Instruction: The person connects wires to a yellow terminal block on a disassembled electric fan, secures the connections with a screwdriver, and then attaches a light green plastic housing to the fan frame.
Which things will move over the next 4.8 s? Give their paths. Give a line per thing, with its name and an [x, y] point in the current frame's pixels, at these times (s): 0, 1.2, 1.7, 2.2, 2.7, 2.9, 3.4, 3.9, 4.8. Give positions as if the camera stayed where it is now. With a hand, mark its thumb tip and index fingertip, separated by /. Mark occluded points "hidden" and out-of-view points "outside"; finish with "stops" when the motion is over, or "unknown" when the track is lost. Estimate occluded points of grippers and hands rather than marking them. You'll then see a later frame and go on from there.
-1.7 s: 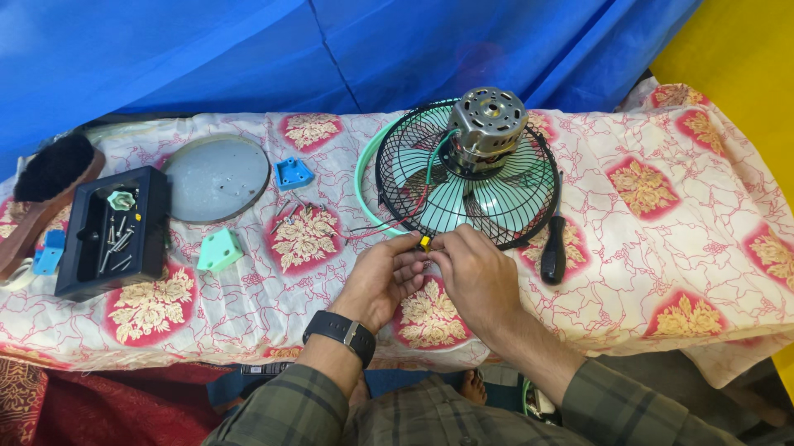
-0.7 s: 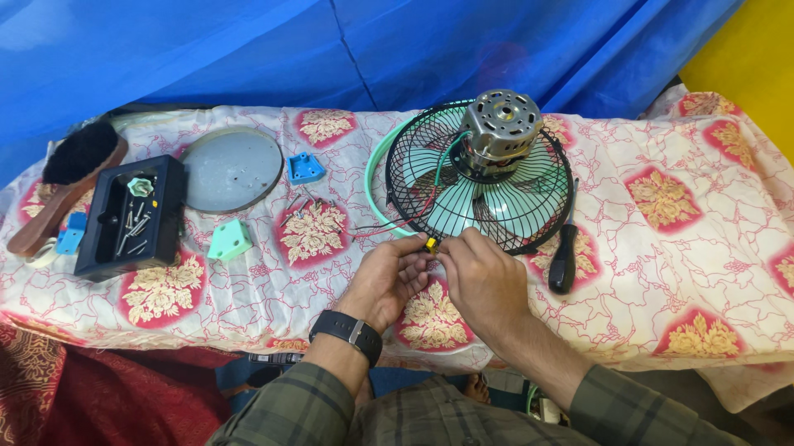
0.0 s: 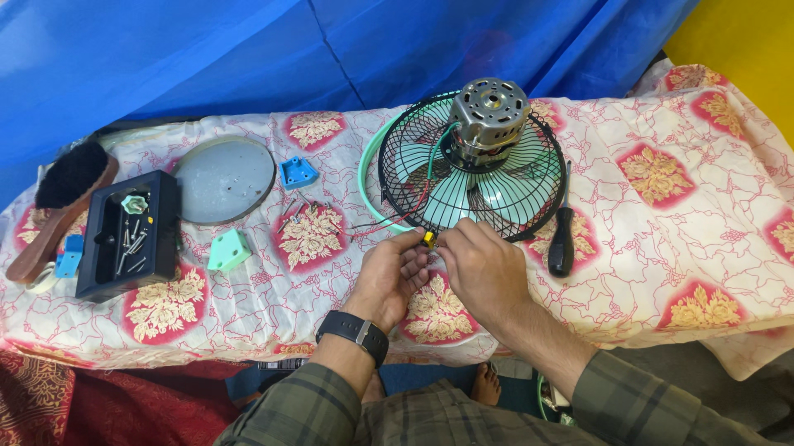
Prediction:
black-handled screwdriver: [563, 230] [573, 223] [580, 225] [558, 261] [527, 289] [527, 288] [527, 284] [534, 276] [518, 282]
left hand: [418, 231]/[418, 239] [433, 250]/[399, 221] [430, 249]/[402, 220] [433, 249]/[409, 222] [433, 253]/[411, 221] [431, 249]/[411, 220] [430, 249]/[413, 220] [428, 251]/[413, 224] [415, 250]/[415, 225]
right hand: [442, 250]/[445, 244] [547, 251]/[584, 237] [578, 242]/[562, 258] [554, 289]/[559, 286] [541, 312]/[541, 287] [538, 309]/[540, 284] [541, 304]/[542, 278] [546, 299]/[544, 273] [529, 285]/[533, 304]

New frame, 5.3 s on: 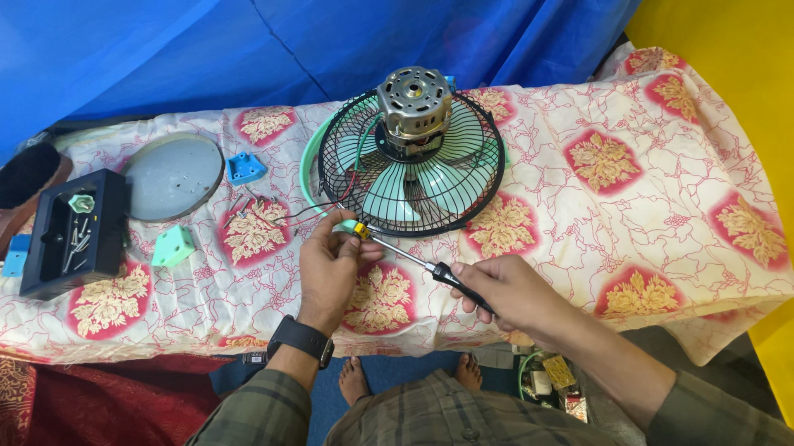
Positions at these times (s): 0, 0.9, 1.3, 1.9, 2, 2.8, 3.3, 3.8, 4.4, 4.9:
light green plastic ring: [305, 170] [306, 169] [305, 171] [297, 169] [298, 169] [301, 157] [304, 161] [305, 163] [305, 153] [299, 141]
fan with black grille and motor: [412, 161] [411, 163] [412, 160] [407, 162] [409, 161] [417, 160] [419, 161] [419, 161] [411, 165] [391, 164]
left hand: [354, 238]/[356, 213] [351, 222]/[342, 213] [351, 217]/[360, 228] [351, 226]/[355, 230] stops
right hand: [456, 272]/[461, 296] [454, 297]/[469, 277] [459, 287]/[471, 269] [453, 299]/[466, 280] [456, 293]/[469, 275] [450, 281]/[458, 288] [460, 282]/[472, 268] [450, 289]/[468, 267] [443, 299]/[462, 291] [428, 300]/[444, 298]

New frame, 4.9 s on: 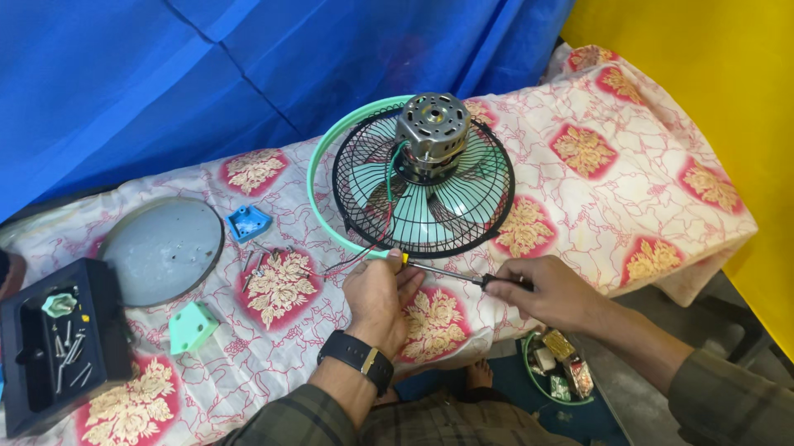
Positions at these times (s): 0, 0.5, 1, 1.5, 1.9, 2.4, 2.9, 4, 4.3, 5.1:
black-handled screwdriver: [489, 282] [485, 282] [496, 284] [499, 281] [495, 276] [500, 282] [515, 276] [503, 279] [503, 281] [491, 276]
light green plastic ring: [311, 177] [300, 179] [315, 194] [328, 213] [325, 218] [332, 214] [332, 214] [332, 218] [331, 217] [324, 216]
left hand: [394, 252]/[396, 255] [391, 255]/[394, 253] [393, 260]/[397, 261] [395, 260]/[400, 263] [384, 267]/[391, 260] [394, 260]/[402, 260] [392, 258]/[397, 258] [392, 253]/[396, 256] stops
right hand: [491, 297]/[499, 291] [488, 295]/[491, 284] [504, 301]/[508, 281] [505, 292]/[510, 290] [504, 286]/[506, 284] [512, 300]/[512, 290] [526, 292]/[524, 280] [513, 292]/[512, 281] [514, 295]/[511, 284] [501, 283]/[506, 294]

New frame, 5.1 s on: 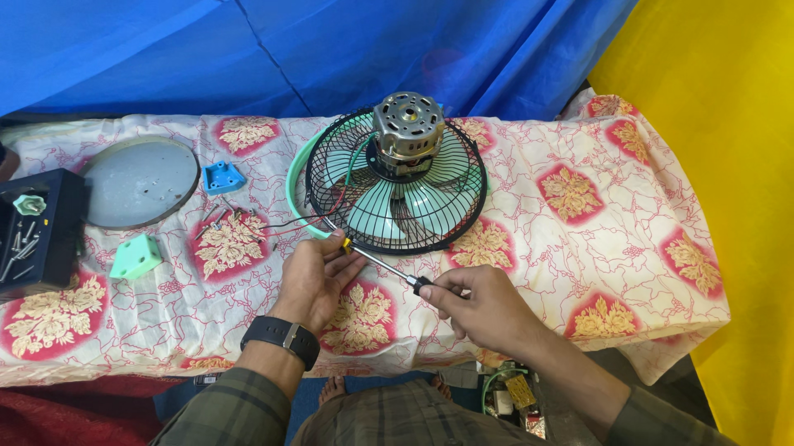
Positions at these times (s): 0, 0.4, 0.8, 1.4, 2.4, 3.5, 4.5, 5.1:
left hand: [336, 234]/[343, 233] [337, 235]/[343, 237] [334, 232]/[340, 236] [325, 223]/[336, 234] [329, 226]/[335, 238] [333, 231]/[340, 238] [337, 230]/[340, 236] [340, 232]/[347, 237]
right hand: [427, 294]/[432, 309] [426, 306]/[439, 300] [427, 286]/[425, 309] [422, 299]/[429, 302] [421, 304]/[430, 317] [425, 310]/[430, 310] [415, 296]/[428, 312] [432, 305]/[447, 294]

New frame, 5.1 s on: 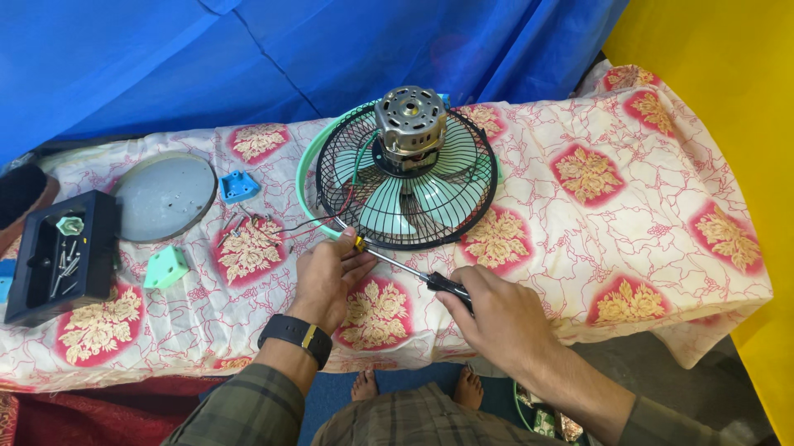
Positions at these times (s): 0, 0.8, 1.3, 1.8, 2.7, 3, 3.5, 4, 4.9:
light green plastic ring: [301, 175] [299, 181] [296, 180] [294, 183] [294, 189] [295, 187] [302, 185] [298, 187] [284, 172]
left hand: [349, 232]/[357, 236] [351, 234]/[354, 243] [351, 234]/[350, 246] [346, 234]/[350, 244] [340, 237]/[347, 244] [339, 235]/[347, 243] [345, 232]/[352, 243] [337, 238]/[345, 242] [339, 235]/[337, 239]
right hand: [443, 299]/[459, 287] [441, 298]/[462, 294] [436, 283]/[448, 311] [435, 293]/[452, 298] [430, 298]/[447, 301] [426, 285]/[437, 315] [432, 300]/[449, 309] [429, 301]/[443, 308] [424, 304]/[433, 290]

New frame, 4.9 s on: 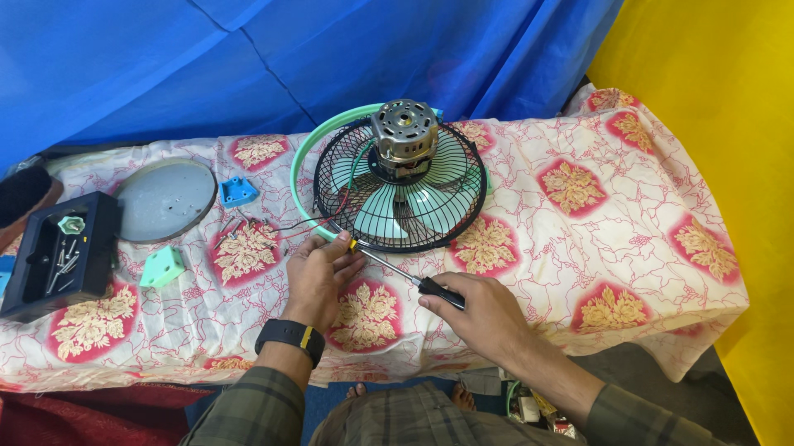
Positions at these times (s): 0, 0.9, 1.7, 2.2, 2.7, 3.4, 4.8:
light green plastic ring: [295, 171] [298, 180] [299, 180] [303, 188] [299, 188] [294, 185] [296, 192]
right hand: [424, 300]/[432, 289] [423, 294]/[435, 286] [433, 296]/[445, 300] [427, 297]/[439, 299] [421, 291]/[431, 311] [414, 282]/[437, 301] [413, 296]/[441, 312]

